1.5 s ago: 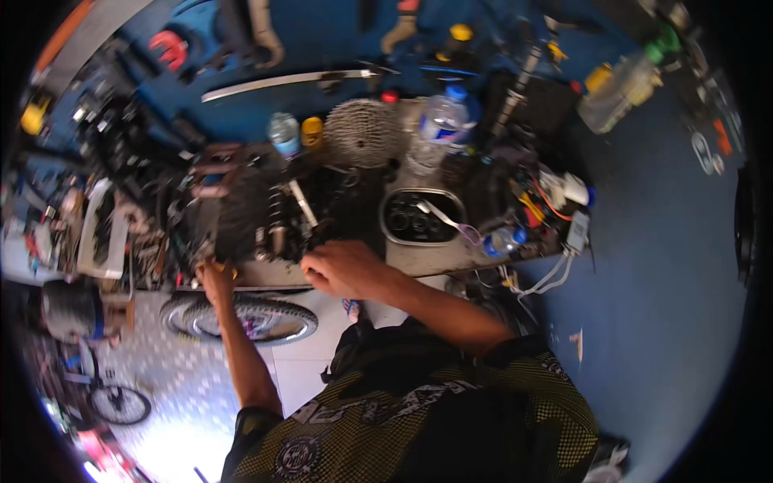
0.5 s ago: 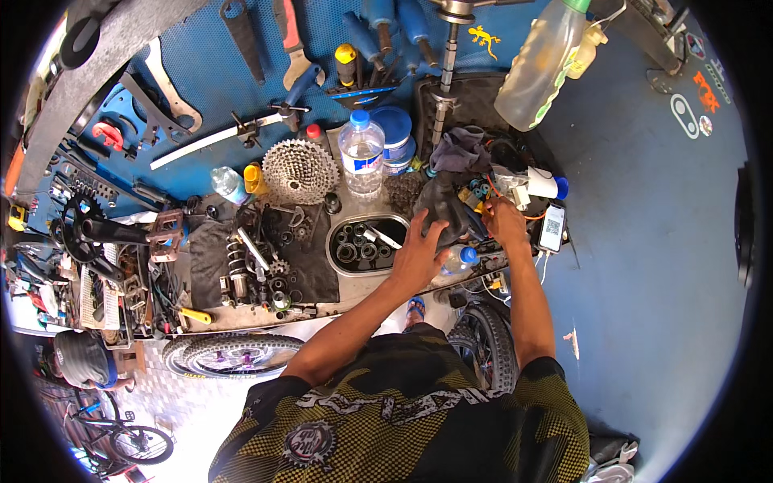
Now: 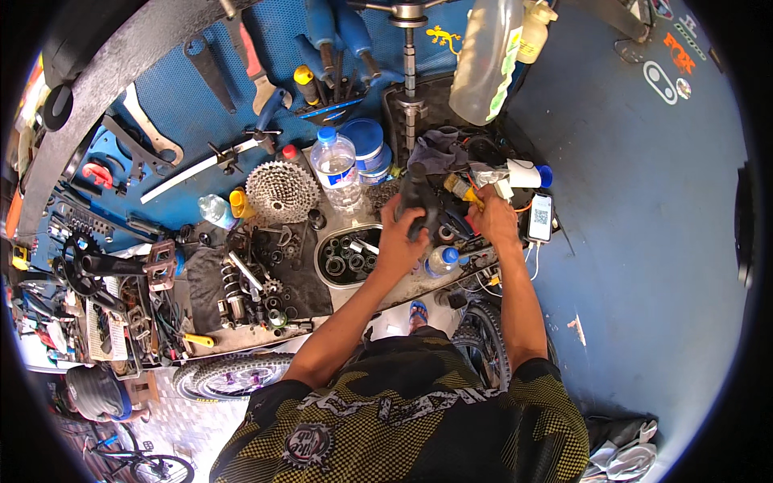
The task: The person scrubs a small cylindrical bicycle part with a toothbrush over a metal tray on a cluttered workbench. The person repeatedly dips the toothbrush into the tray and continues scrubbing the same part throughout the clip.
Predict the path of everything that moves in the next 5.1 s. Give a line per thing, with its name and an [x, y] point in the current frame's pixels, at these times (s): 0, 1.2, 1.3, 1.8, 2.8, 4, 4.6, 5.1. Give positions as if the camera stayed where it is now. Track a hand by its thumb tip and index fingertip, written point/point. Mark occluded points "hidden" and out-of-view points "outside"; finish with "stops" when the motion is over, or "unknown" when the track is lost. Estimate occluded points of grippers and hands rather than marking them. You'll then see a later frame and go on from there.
yellow-handled paintbrush: [471, 197] [480, 196] [445, 213] [382, 248] [394, 245] [375, 271] [374, 269] [376, 255]
black plastic jug: [418, 200] [453, 172] stops
left hand: [424, 232]/[422, 212] [443, 198]/[436, 165] [397, 223]/[396, 204] [337, 272]/[337, 264] [356, 271]/[360, 267] [354, 270]/[349, 263] [343, 261]/[343, 256] [342, 262]/[342, 252]
right hand: [474, 208]/[484, 196] [486, 211]/[497, 201] [454, 228]/[464, 216] [389, 262]/[399, 253] [402, 259]/[412, 256] [388, 272]/[385, 267] [372, 274]/[378, 261] [364, 252]/[366, 252]

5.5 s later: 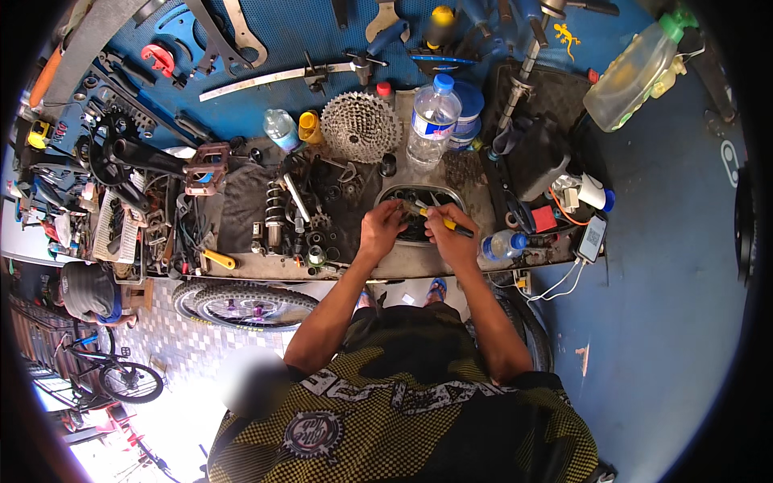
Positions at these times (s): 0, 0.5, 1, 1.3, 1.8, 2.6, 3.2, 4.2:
yellow-handled paintbrush: [443, 221] [439, 228] [440, 234] [437, 240] [440, 236] [445, 221] [447, 223] [448, 227]
left hand: [398, 212]/[400, 202] [395, 213]/[398, 204] [397, 214]/[401, 211] [398, 213]/[405, 211] [400, 215]/[407, 216] [401, 220]/[404, 208] stops
right hand: [430, 211]/[428, 218] [428, 226]/[429, 223] [427, 235]/[428, 227] [429, 238]/[430, 228] [429, 239]/[431, 227] [431, 215]/[434, 211] [433, 218]/[437, 222] [437, 227]/[438, 219]

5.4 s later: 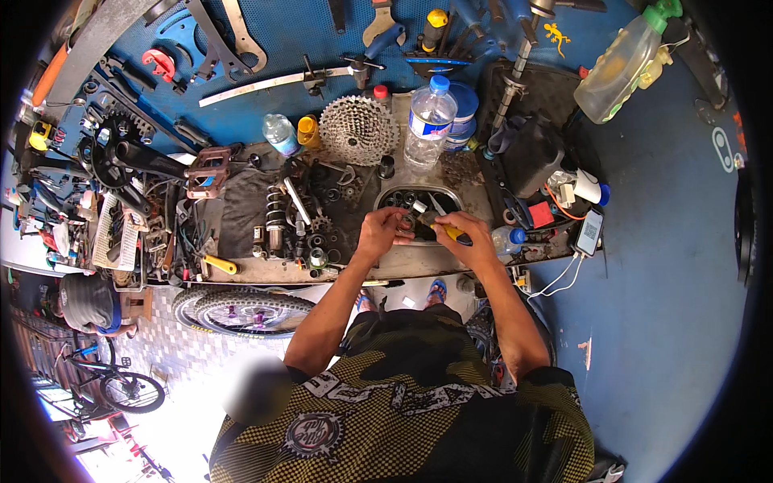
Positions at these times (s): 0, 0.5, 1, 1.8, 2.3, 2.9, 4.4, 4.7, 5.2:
right hand: [437, 231]/[438, 222] [426, 220]/[426, 214] [439, 210]/[437, 219] [427, 227]/[428, 220] [431, 227]/[433, 214] [439, 224]/[441, 217] [435, 229]/[437, 223] [436, 225]/[445, 223] [424, 221]/[429, 221]

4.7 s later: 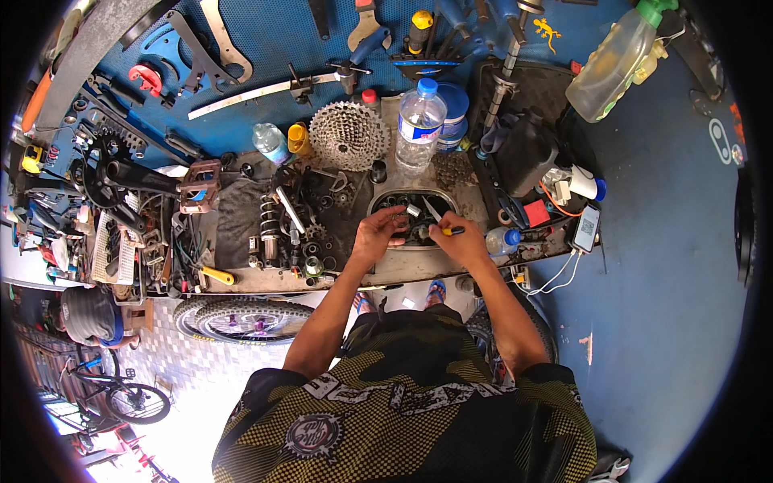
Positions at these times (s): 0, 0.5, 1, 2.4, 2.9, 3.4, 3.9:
right hand: [431, 228]/[439, 225] [418, 225]/[423, 225] [421, 233]/[425, 227] [425, 212]/[429, 217] [428, 213]/[434, 226] [426, 236]/[433, 234] [425, 219]/[432, 221]

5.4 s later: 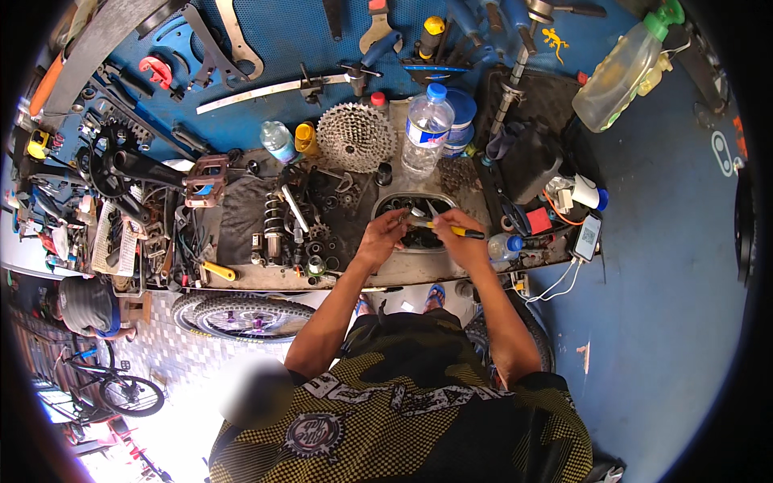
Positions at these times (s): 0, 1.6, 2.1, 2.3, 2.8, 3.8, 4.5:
yellow-handled paintbrush: [448, 228] [445, 245] [432, 244] [438, 241] stops
white and purple toothbrush: [434, 210] [434, 210] [434, 210] [450, 224] [468, 223] [468, 249] [468, 249]
small blue-capped water bottle: [504, 248] [504, 248] [504, 248] [504, 248] [504, 248] [503, 248] [552, 197]
small cylindrical metal bicycle part: [403, 221] [410, 230] [407, 228] [409, 233] [418, 237] [409, 237] [411, 238]
left hand: [403, 230]/[407, 211] [413, 224]/[409, 230] [411, 227]/[405, 226] [417, 232]/[411, 229] [425, 239]/[419, 236] stops
right hand: [435, 223]/[438, 225] [434, 240]/[441, 237] [440, 254]/[436, 228] [458, 258]/[457, 228] [463, 244]/[469, 223] [490, 259]/[515, 238] [538, 208]/[567, 195]

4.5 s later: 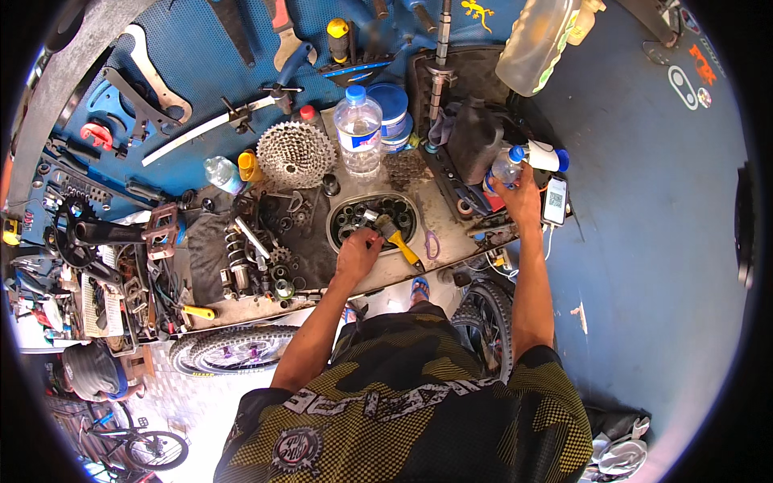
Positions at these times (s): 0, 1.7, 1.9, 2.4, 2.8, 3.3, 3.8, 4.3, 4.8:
yellow-handled paintbrush: [399, 242] [396, 225] [401, 224] [404, 233] [400, 225] [398, 228] [401, 232] [408, 223] [393, 224]
small cylindrical metal bicycle part: [371, 242] [362, 228] [360, 229] [363, 227] [358, 229] [361, 234] [363, 236] [361, 228] [358, 228]
left hand: [380, 240]/[375, 237] [358, 229]/[360, 219] [357, 226]/[358, 217] [356, 224]/[360, 215] [355, 228]/[356, 217] [354, 229]/[359, 222] [356, 228]/[365, 227] [360, 233]/[362, 216] [360, 231]/[363, 224]
right hand: [493, 183]/[521, 164] [386, 219]/[392, 225] [389, 219]/[395, 224] [395, 229]/[402, 227] [387, 227]/[389, 223] [386, 235]/[388, 226] [389, 237]/[389, 226] [394, 227]/[397, 222] [379, 222]/[383, 221]

